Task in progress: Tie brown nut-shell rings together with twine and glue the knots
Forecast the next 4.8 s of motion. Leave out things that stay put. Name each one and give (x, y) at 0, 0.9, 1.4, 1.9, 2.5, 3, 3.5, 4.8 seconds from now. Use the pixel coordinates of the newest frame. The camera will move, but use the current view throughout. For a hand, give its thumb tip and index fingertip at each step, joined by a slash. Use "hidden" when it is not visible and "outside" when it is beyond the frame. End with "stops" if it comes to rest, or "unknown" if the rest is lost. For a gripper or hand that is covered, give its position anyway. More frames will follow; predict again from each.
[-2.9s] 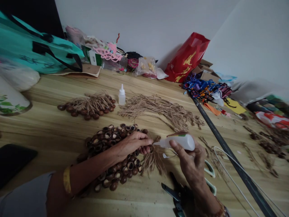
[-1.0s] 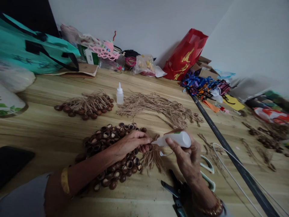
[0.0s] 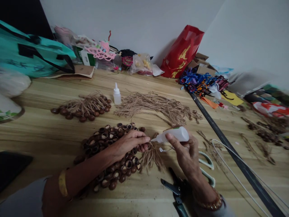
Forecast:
translucent glue bottle with tethered cap: (173, 135) (176, 131) (178, 129) (173, 130) (175, 129) (177, 130) (178, 132) (183, 139)
large bundle of brown nut-shell rings tied with twine: (113, 156) (119, 154) (118, 153) (117, 152) (117, 152) (118, 153) stops
left hand: (151, 140)/(150, 147) (153, 139)/(149, 144) stops

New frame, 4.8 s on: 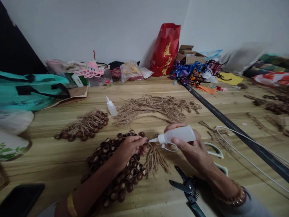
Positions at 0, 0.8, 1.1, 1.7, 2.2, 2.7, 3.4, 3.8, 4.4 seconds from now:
translucent glue bottle with tethered cap: (177, 136) (169, 142) (169, 144) (168, 144) (170, 142) (171, 140) (170, 141) (170, 142) (171, 137)
right hand: (171, 139)/(169, 131) (162, 147)/(161, 138) (161, 150)/(161, 141) (161, 149)/(162, 142) (163, 146)/(162, 140) (164, 144)/(164, 139) (162, 145)/(162, 141) (161, 146)/(161, 142) (163, 140)/(165, 138)

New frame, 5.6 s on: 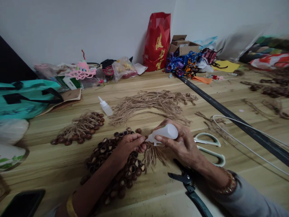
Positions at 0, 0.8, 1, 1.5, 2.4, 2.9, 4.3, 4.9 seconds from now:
translucent glue bottle with tethered cap: (164, 133) (164, 132) (165, 131) (166, 130) (167, 129) (166, 129) (168, 130) (173, 123)
left hand: (148, 138)/(147, 144) (149, 139)/(148, 144) (148, 139)/(147, 145) (147, 139)/(149, 144) (146, 140)/(149, 141) (146, 141)/(149, 142) (147, 139)/(148, 143) (151, 147)/(149, 144)
right hand: (155, 137)/(158, 137) (156, 137)/(161, 139) (157, 135)/(160, 137) (158, 134)/(162, 136) (159, 133)/(162, 136) (159, 133)/(160, 134) (161, 134)/(162, 135) (168, 124)/(168, 128)

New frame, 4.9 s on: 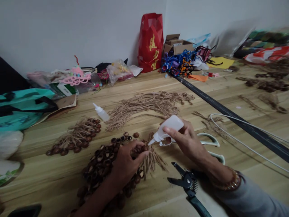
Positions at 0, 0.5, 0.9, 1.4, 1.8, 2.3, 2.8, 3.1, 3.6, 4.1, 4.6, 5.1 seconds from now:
translucent glue bottle with tethered cap: (168, 128) (163, 135) (163, 136) (163, 137) (162, 137) (163, 136) (163, 136) (163, 136) (163, 136) (162, 136) (162, 136) (160, 134)
right hand: (163, 129)/(164, 132) (155, 141)/(155, 138) (154, 142)/(156, 141) (155, 142)/(156, 140) (154, 142)/(156, 141) (155, 140)/(158, 139) (155, 141)/(157, 140) (156, 143)/(160, 141) (155, 141)/(160, 141) (153, 141)/(157, 141) (154, 141)/(160, 142) (154, 137)/(158, 141)

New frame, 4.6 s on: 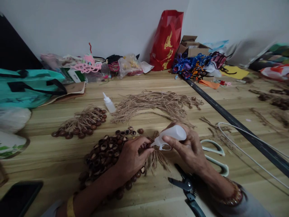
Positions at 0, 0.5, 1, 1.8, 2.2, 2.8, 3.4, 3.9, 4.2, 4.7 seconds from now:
translucent glue bottle with tethered cap: (171, 135) (170, 133) (172, 131) (174, 127) (173, 127) (168, 132) (167, 134) (168, 136) (166, 138) (171, 129)
left hand: (151, 149)/(151, 148) (151, 149)/(151, 148) (150, 148)/(151, 146) (150, 146)/(149, 142) (150, 144)/(148, 141) (150, 144)/(147, 141) (150, 145)/(148, 143) (149, 147)/(149, 145) (149, 147)/(149, 145) (150, 144)/(147, 139)
right hand: (163, 138)/(168, 141) (164, 135)/(166, 139) (167, 131)/(167, 135) (172, 127)/(169, 126) (170, 127)/(167, 126) (166, 134)/(162, 129) (163, 137)/(161, 132) (163, 142)/(160, 135) (162, 143)/(159, 135) (167, 132)/(165, 127)

